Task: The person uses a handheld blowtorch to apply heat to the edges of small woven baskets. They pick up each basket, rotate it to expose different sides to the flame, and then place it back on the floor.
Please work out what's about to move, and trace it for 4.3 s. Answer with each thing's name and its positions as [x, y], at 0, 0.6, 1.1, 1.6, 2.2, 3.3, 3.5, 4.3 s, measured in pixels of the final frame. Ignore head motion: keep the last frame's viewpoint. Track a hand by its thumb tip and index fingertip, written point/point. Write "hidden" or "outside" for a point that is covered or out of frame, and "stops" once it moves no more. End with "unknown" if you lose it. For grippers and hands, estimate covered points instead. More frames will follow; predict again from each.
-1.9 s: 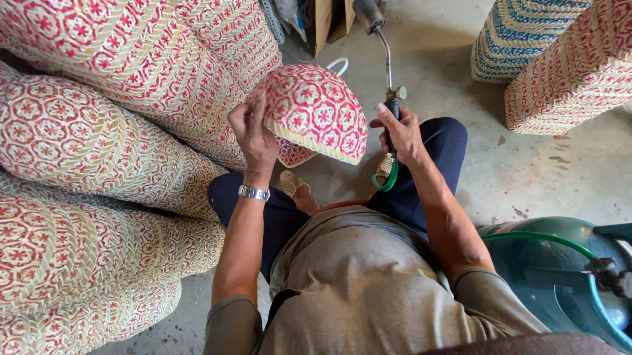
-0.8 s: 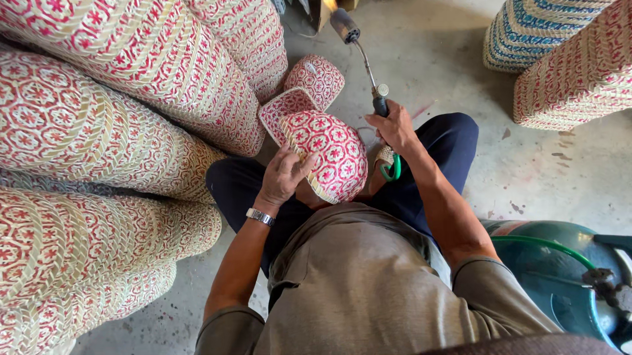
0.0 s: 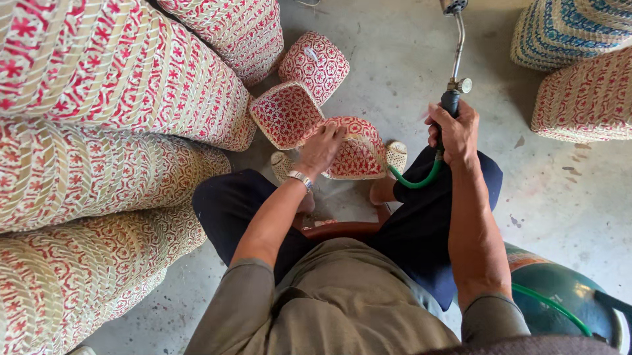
gas blowtorch with green hose: [455, 74] [503, 45] [525, 53] [510, 49] [504, 45] [499, 38] [497, 39] [500, 29]
red patterned woven basket with loop: [351, 148] [344, 139] [344, 139] [344, 139] [340, 138] [308, 26] stops
red patterned woven basket with loop: [314, 66] [314, 66] [314, 66] [307, 53] [313, 12] stops
left hand: [337, 141]/[343, 127] [321, 100]/[306, 104] [318, 64]/[314, 44] [306, 57]/[306, 42] [343, 113]/[326, 117] [294, 66]/[276, 55] [304, 93]/[289, 79] [315, 25]/[304, 4]
right hand: [433, 107]/[436, 112] [471, 77]/[471, 88] [495, 70]/[491, 76] [486, 70]/[481, 77] [473, 78]/[470, 83] [467, 76]/[465, 76] [466, 76]/[463, 76] [470, 68]/[467, 70]

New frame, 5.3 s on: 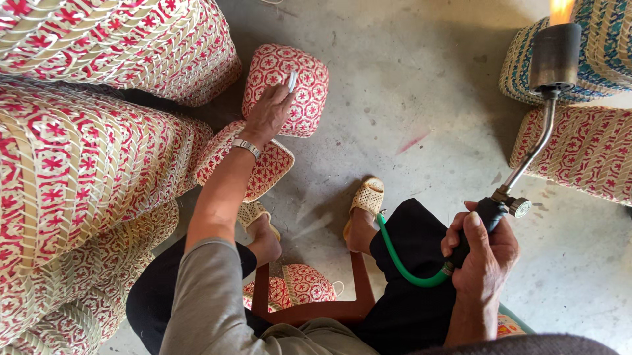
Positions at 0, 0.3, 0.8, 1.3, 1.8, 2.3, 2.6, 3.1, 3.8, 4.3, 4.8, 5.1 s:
gas blowtorch with green hose: [517, 175] [519, 174] [514, 174] [504, 182] [391, 193] [328, 235] [296, 231] [342, 258] [389, 273] [434, 248] [417, 249] [457, 270]
red patterned woven basket with loop: [247, 163] [247, 163] [243, 166] [249, 194] [252, 212] [235, 296] [221, 323] [195, 335] [174, 306] outside outside outside
left hand: [285, 108]/[293, 86] [288, 111]/[289, 88] [275, 126]/[254, 98] [238, 151]/[236, 143] [238, 192]/[234, 178] [237, 215]/[228, 197] [227, 225]/[216, 205] [211, 230]/[198, 209] [243, 211]/[242, 196] [271, 280]/[275, 248] [264, 236]/[265, 228] [224, 235]/[229, 223]
right hand: [473, 216]/[469, 206] [474, 217]/[469, 207] [471, 216]/[466, 207] [461, 222]/[458, 213] [398, 233]/[393, 244] [335, 265]/[345, 264] [316, 261]/[328, 255] [349, 284]/[359, 293] [380, 306]/[379, 313] [383, 272]/[398, 271] [382, 277]/[409, 274] [434, 292]/[429, 281]

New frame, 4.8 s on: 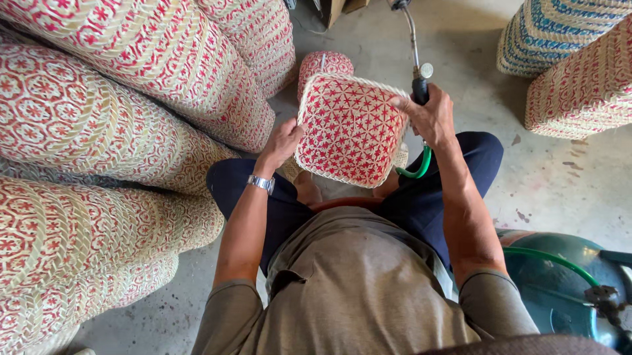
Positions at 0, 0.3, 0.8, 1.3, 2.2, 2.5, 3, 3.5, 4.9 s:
gas blowtorch with green hose: [417, 64] [445, 61] [450, 69] [384, 110] [379, 113] [376, 102] [377, 100] [350, 90] [359, 114]
red patterned woven basket with loop: [351, 130] [314, 88] [298, 74] [262, 63] [267, 75] [278, 82] [283, 85] [300, 91] [307, 110]
left hand: [305, 124]/[303, 129] [277, 114]/[280, 107] [270, 111]/[269, 103] [261, 111]/[254, 107] [266, 123]/[257, 119] [264, 125]/[260, 120] [265, 127]/[264, 129] [277, 125]/[276, 130] [267, 116]/[269, 126]
right hand: [396, 95]/[417, 103] [432, 81]/[431, 96] [443, 86]/[436, 101] [400, 138]/[407, 149] [388, 135]/[402, 145] [390, 120]/[403, 145] [390, 122]/[404, 149] [369, 114]/[382, 128] [366, 138]/[381, 145]

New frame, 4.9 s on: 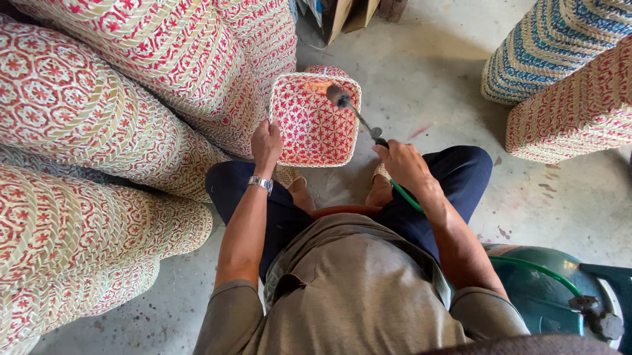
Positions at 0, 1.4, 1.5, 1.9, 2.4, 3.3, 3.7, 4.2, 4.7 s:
gas blowtorch with green hose: [367, 126] [399, 85] [394, 88] [368, 129] [385, 126] [393, 125] [382, 133] [383, 132] [386, 118]
red patterned woven basket with loop: [315, 119] [335, 128] [333, 128] [299, 102] [289, 106] [270, 99] [282, 96] [284, 107] [292, 116]
left hand: [277, 122]/[277, 132] [302, 165]/[299, 158] [303, 164]/[304, 156] [279, 145]/[276, 137] [253, 136]/[249, 128] [228, 83]/[221, 86] [248, 68]/[242, 63] [275, 88]/[262, 72] [256, 113]/[264, 101]
right hand: [373, 149]/[386, 157] [382, 117]/[394, 124] [383, 116]/[393, 124] [382, 148]/[387, 160] [398, 143]/[398, 163] [417, 144]/[417, 165] [411, 147]/[414, 169] [407, 143]/[412, 167] [406, 130]/[414, 154]

